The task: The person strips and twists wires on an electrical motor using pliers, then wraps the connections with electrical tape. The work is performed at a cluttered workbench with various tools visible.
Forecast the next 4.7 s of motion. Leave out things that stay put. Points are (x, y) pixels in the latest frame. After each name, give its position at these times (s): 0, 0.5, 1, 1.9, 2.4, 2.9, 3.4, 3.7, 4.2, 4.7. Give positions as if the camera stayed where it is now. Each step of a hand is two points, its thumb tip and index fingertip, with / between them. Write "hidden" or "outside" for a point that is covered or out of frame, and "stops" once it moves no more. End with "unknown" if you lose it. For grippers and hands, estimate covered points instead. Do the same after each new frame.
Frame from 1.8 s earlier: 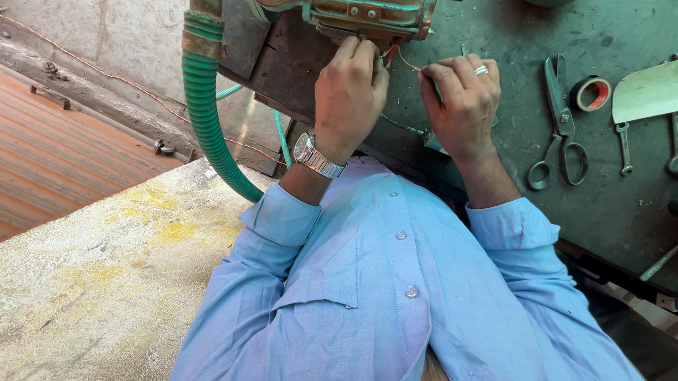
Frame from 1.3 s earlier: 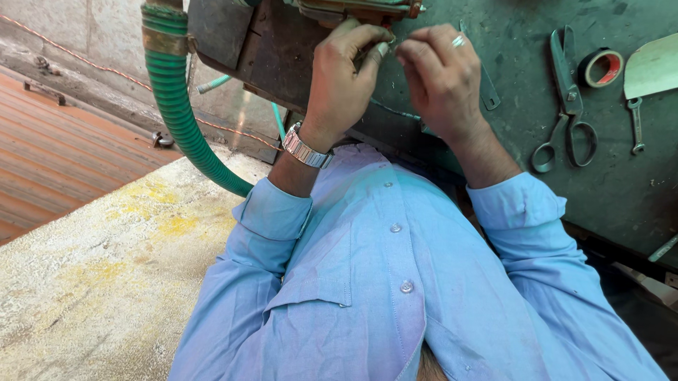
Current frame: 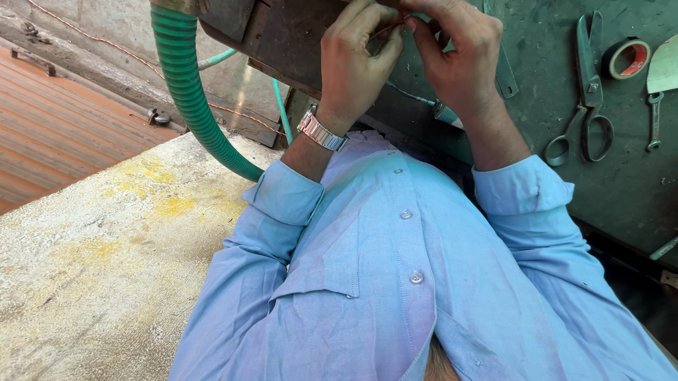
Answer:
yellow and red motor wires: (390, 28) (408, 13) (405, 19) (413, 17) (415, 17) (417, 18) (418, 17) (411, 16) (409, 8) (410, 15)
left hand: (399, 29)/(395, 23) (405, 33)/(403, 17) (401, 25)/(399, 17) (403, 35)/(410, 16) (410, 24)/(410, 21) (409, 25)/(411, 17) (407, 23)/(412, 13) (405, 24)/(407, 16) (400, 28)/(407, 12) (403, 21)/(404, 11)
right hand: (416, 17)/(408, 1) (415, 15)/(421, 17) (419, 23)/(425, 28) (426, 24)/(422, 24) (410, 42)/(418, 25) (426, 23)/(425, 31) (424, 27)/(425, 12) (419, 17)/(419, 15) (418, 20)/(413, 9) (419, 22)/(418, 6)

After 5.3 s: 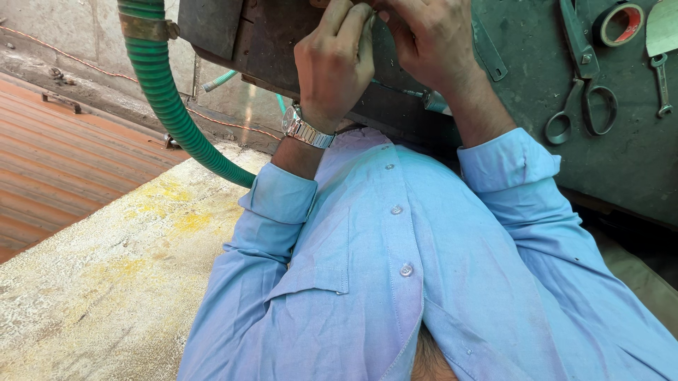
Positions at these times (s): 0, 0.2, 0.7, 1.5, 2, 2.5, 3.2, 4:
yellow and red motor wires: (374, 8) (375, 6) (380, 7) (377, 10) (375, 12) (362, 27) (373, 11) hidden
left hand: (369, 22)/(368, 9) (369, 16)/(365, 9) (370, 16)/(371, 8) (372, 16)/(372, 8) (373, 17)/(372, 5) (367, 9)/(376, 3) stops

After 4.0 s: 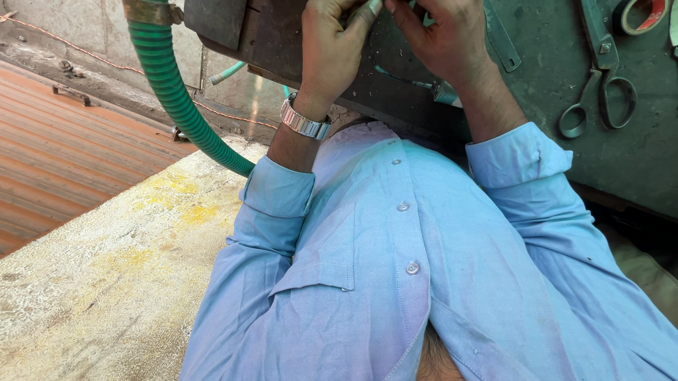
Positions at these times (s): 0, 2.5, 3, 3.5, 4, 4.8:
yellow and red motor wires: hidden (374, 5) (364, 33) (363, 34) outside outside
left hand: outside (379, 8)/outside outside/(370, 11) (379, 5)/(377, 0) (381, 15)/(383, 2) outside

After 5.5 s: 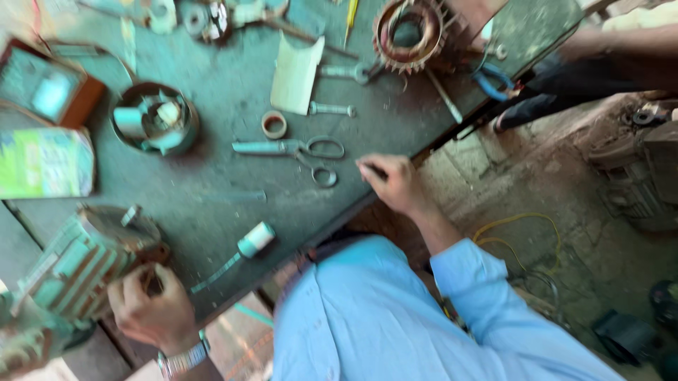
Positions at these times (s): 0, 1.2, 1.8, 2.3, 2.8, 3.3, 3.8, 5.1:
pliers with red and yellow handles: hidden outside (488, 23) (509, 193) (279, 222) (234, 212) (236, 204) (225, 214)
yellow and red motor wires: (155, 277) (205, 174) (205, 174) (195, 251) (156, 309) stops
left hand: (155, 273)/(151, 272) (226, 280)/(209, 280) (251, 227)/(232, 223) (238, 228)/(218, 227) (210, 265)/(203, 263) (213, 269)/(203, 266) (215, 261)/(205, 262) (204, 260)/(202, 257)
right hand: (362, 170)/(358, 165) outside outside (440, 153)/(428, 141) (288, 214)/(253, 215) (245, 194)/(215, 205) (239, 183)/(208, 198) (227, 193)/(195, 209)

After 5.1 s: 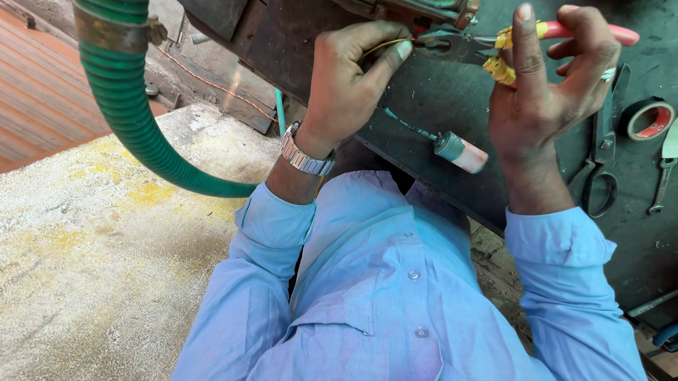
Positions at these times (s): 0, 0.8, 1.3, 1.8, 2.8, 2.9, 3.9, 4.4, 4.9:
pliers with red and yellow handles: (496, 53) (490, 47) (492, 46) (494, 43) (491, 41) (495, 48) hidden hidden (472, 94)
yellow and red motor wires: (396, 41) (401, 47) (409, 48) (399, 42) (418, 52) (418, 55) hidden hidden hidden
left hand: (406, 46)/(405, 37) (406, 45)/(404, 35) (411, 42)/(409, 30) (404, 38)/(403, 29) (407, 42)/(411, 30) (409, 45)/(410, 33) (407, 47)/(397, 54) unknown
right hand: (525, 40)/(519, 4) (516, 45)/outside (493, 57)/(510, 16) (512, 25)/outside (506, 59)/(521, 34) (507, 54)/(518, 20) unknown

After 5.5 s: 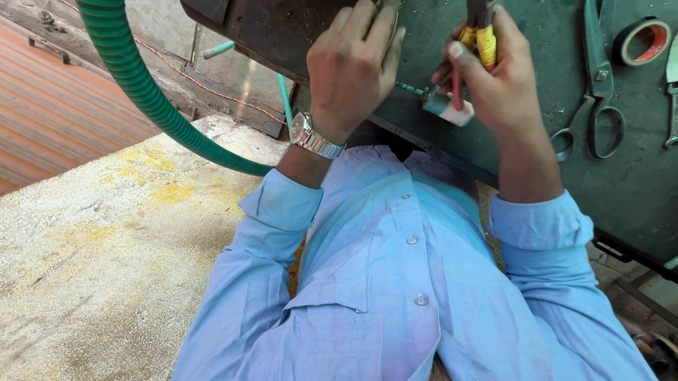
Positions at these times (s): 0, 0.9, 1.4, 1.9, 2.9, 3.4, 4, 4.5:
pliers with red and yellow handles: (477, 37) (458, 31) (482, 17) outside (496, 31) (490, 39) (470, 15) (465, 17)
yellow and red motor wires: (395, 16) (402, 3) (404, 3) (405, 13) (407, 1) outside stops
left hand: (403, 31)/outside (397, 9)/(383, 1) (405, 6)/outside (406, 10)/(408, 5) (402, 4)/(404, 16) (393, 2)/outside (403, 4)/outside (403, 2)/outside
right hand: (452, 45)/(460, 31) (421, 43)/(439, 30) (433, 27)/(454, 9) (418, 1)/outside (498, 35)/(494, 6) (459, 52)/(469, 46) (428, 9)/(450, 6) (432, 13)/(448, 5)

